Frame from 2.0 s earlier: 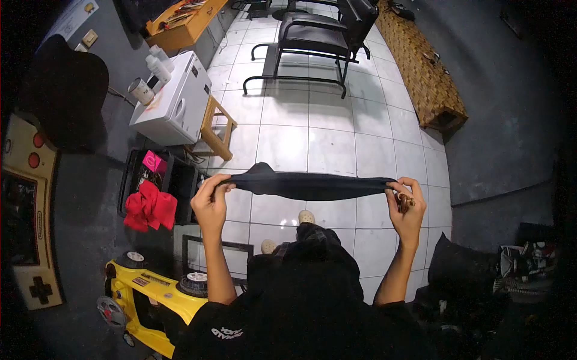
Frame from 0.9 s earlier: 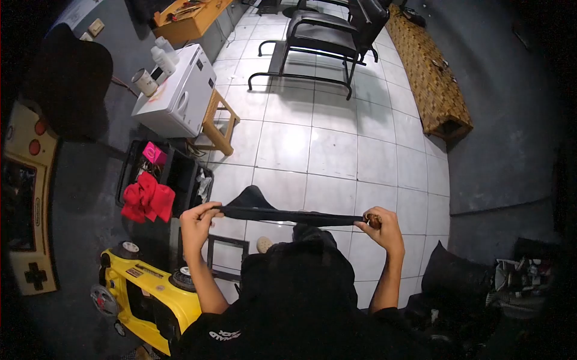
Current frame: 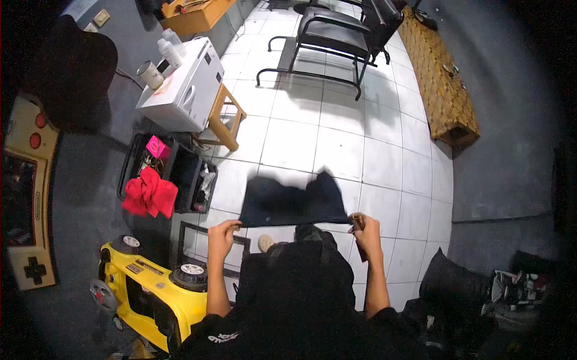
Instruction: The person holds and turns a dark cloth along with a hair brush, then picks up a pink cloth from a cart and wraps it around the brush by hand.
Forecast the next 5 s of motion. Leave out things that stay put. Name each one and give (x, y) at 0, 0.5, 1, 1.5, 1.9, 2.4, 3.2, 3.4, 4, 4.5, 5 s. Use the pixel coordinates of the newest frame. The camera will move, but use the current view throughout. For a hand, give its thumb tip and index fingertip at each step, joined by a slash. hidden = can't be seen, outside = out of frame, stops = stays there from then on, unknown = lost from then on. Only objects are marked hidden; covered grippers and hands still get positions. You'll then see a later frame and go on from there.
dark navy cloth: (294, 203) (300, 186) (299, 212) (297, 194) (302, 167) (302, 182) (296, 208) (292, 210) (298, 190) (299, 188) (298, 184)
wooden hair brush: (360, 236) (389, 225) (368, 204) (358, 235) (380, 182) (381, 186) (357, 219) (364, 203) (377, 201) (366, 203) (335, 208)
left hand: (231, 225)/(236, 219) (217, 206)/(217, 199) (239, 199)/(239, 193) (245, 213)/(246, 210) (231, 151)/(233, 144) (228, 169)/(231, 161) (232, 204)/(235, 198) (227, 190)/(229, 183) (208, 181)/(208, 173) (258, 175)/(252, 162) (303, 204)/(299, 187)
right hand: (356, 223)/(352, 216) (382, 205)/(383, 190) (362, 196)/(360, 188) (355, 210)/(351, 204) (384, 173)/(381, 159) (383, 176)/(379, 166) (359, 206)/(357, 201) (364, 194)/(362, 185) (389, 183)/(390, 176) (362, 173)/(365, 172) (316, 202)/(319, 192)

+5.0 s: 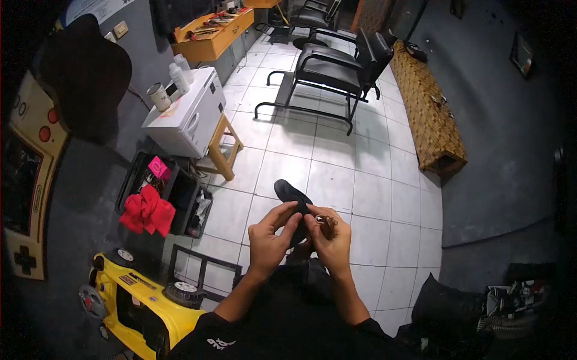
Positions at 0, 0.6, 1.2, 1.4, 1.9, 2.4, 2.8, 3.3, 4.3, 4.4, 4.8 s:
dark navy cloth: (294, 202) (298, 209) (283, 227) (285, 221) (302, 223) (300, 251) (302, 283) (304, 277) (307, 259) (305, 259) (306, 248)
wooden hair brush: (325, 222) (332, 231) (324, 230) (335, 231) (347, 224) (362, 277) (346, 284) (345, 289) (336, 264) (335, 264) (340, 259)
left hand: (298, 218)/(295, 204) (295, 228)/(299, 213) (252, 216)/(266, 209) (248, 211)/(255, 203) (260, 207)/(263, 203) (254, 270)/(263, 261) (258, 316)/(271, 308) (258, 288)/(287, 278) (283, 266)/(279, 263) (285, 266)/(281, 260) (287, 266)/(294, 252)
right hand: (308, 217)/(311, 209) (316, 224)/(318, 208) (316, 235)/(318, 227) (324, 233)/(330, 225) (334, 222)/(341, 213) (348, 285)/(343, 274) (339, 293)/(322, 281) (343, 297)/(327, 287) (333, 265)/(331, 261) (332, 266)/(331, 262) (337, 264)/(328, 253)

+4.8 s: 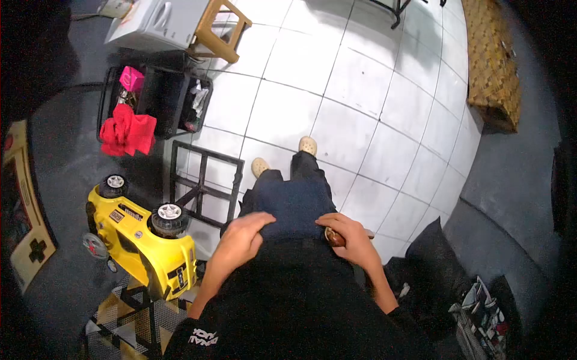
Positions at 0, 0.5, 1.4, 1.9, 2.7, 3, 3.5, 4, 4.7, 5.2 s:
dark navy cloth: (291, 209) (282, 192) (206, 180) (143, 135) (160, 94) (181, 97) (180, 97) (178, 93) (180, 95) hidden
wooden hair brush: (334, 237) (334, 191) (306, 184) (195, 129) (170, 78) (202, 76) (200, 74) (182, 75) (197, 74) (203, 69)
left hand: (258, 233)/(271, 215) (243, 201)/(247, 185) (176, 185)/(169, 166) (126, 147)/(134, 134) (153, 106)/(153, 107) (175, 111)/(170, 112) (171, 104)/(167, 108) (163, 96)/(159, 99) (164, 91)/(160, 94) (178, 93)/(170, 91)
right hand: (328, 241)/(321, 223) (335, 198)/(327, 184) (266, 162)/(260, 137) (174, 103)/(178, 95) (172, 80)/(164, 76) (184, 80)/(180, 79) (182, 78)/(181, 77) (183, 78)/(181, 73) (181, 79)/(179, 76) (186, 85)/(179, 79)

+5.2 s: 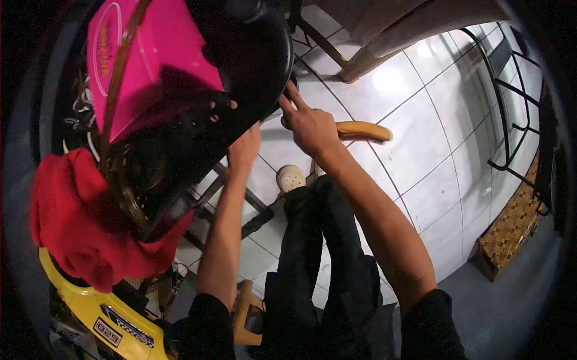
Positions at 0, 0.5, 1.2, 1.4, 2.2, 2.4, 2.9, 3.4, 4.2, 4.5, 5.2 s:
wooden hair brush: (359, 131) (345, 232) (136, 359) hidden hidden hidden hidden hidden hidden hidden outside
pink-red cloth: (95, 225) (95, 225) (96, 210) hidden hidden hidden hidden hidden hidden hidden hidden
pink-red cloth: (72, 211) (72, 211) (72, 211) (35, 255) hidden (104, 239) (107, 180) stops
left hand: (257, 117)/(239, 95) (315, 281)/(309, 263) (135, 245)/(151, 248) (65, 329)/(75, 327) unknown
right hand: (290, 120)/(283, 91) (331, 253)/(338, 243) outside unknown

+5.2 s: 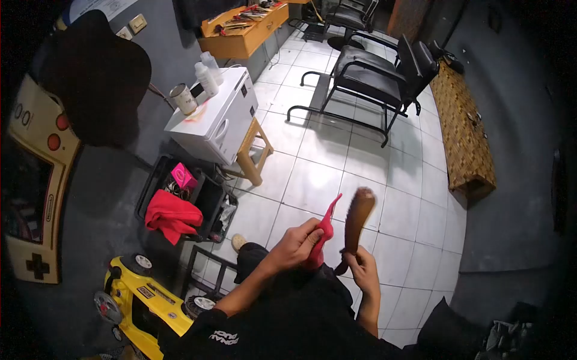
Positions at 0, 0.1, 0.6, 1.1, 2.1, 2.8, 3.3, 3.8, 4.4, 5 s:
wooden hair brush: (357, 223) (349, 217) (313, 194) (358, 223) (325, 221) (335, 203) (318, 261) (323, 208) (320, 238) (335, 225)
pink-red cloth: (321, 236) (322, 231) (334, 227) (320, 234) (301, 245) (315, 220) (287, 231) (305, 223) (287, 232) (284, 237)
left hand: (323, 232)/(323, 234) (324, 229)/(323, 231) (341, 220)/(342, 220) (320, 234)/(322, 233) (308, 230)/(310, 223) (309, 214)/(311, 209) (276, 197)/(281, 195) (302, 214)/(307, 212) (276, 212)/(281, 208) (279, 226)/(291, 222)
right hand: (351, 251)/(346, 253) (356, 242)/(351, 252) (330, 244)/(322, 252) (364, 243)/(341, 244) (329, 253)/(307, 247) (343, 224)/(330, 233) (319, 263)/(324, 263) (332, 238)/(308, 238) (318, 241)/(320, 242) (307, 254)/(309, 247)

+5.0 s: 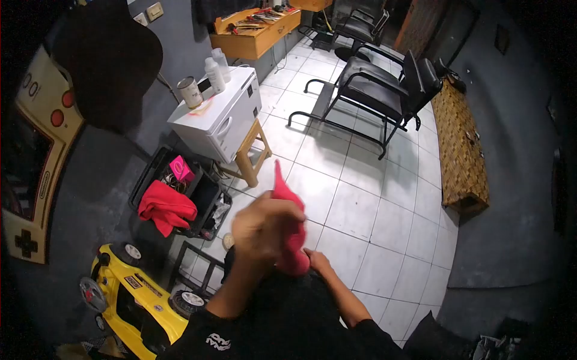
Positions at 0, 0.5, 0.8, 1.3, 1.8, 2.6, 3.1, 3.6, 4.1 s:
wooden hair brush: (331, 227) (357, 204) (353, 207) (348, 211) hidden hidden (354, 224) (318, 256) (274, 195)
pink-red cloth: (290, 225) (314, 217) (309, 206) (308, 210) (280, 213) (288, 215) (332, 230) (303, 235) (316, 211)
left hand: (287, 213)/(298, 211) (320, 246)/(328, 202) (308, 241)/(308, 185) (314, 232)/(286, 172) (270, 234)/(245, 158) (301, 223)/(262, 163) (329, 256)/(344, 227) (296, 242)/(299, 197) (319, 237)/(323, 189)
right hand: (300, 256)/(302, 249) (361, 232)/(337, 230) (298, 246)/(298, 237) (350, 228)/(335, 233) (308, 267)/(315, 267) (304, 256)/(303, 252) (353, 241)/(335, 249) (322, 262)/(326, 262) (310, 240)/(303, 237)

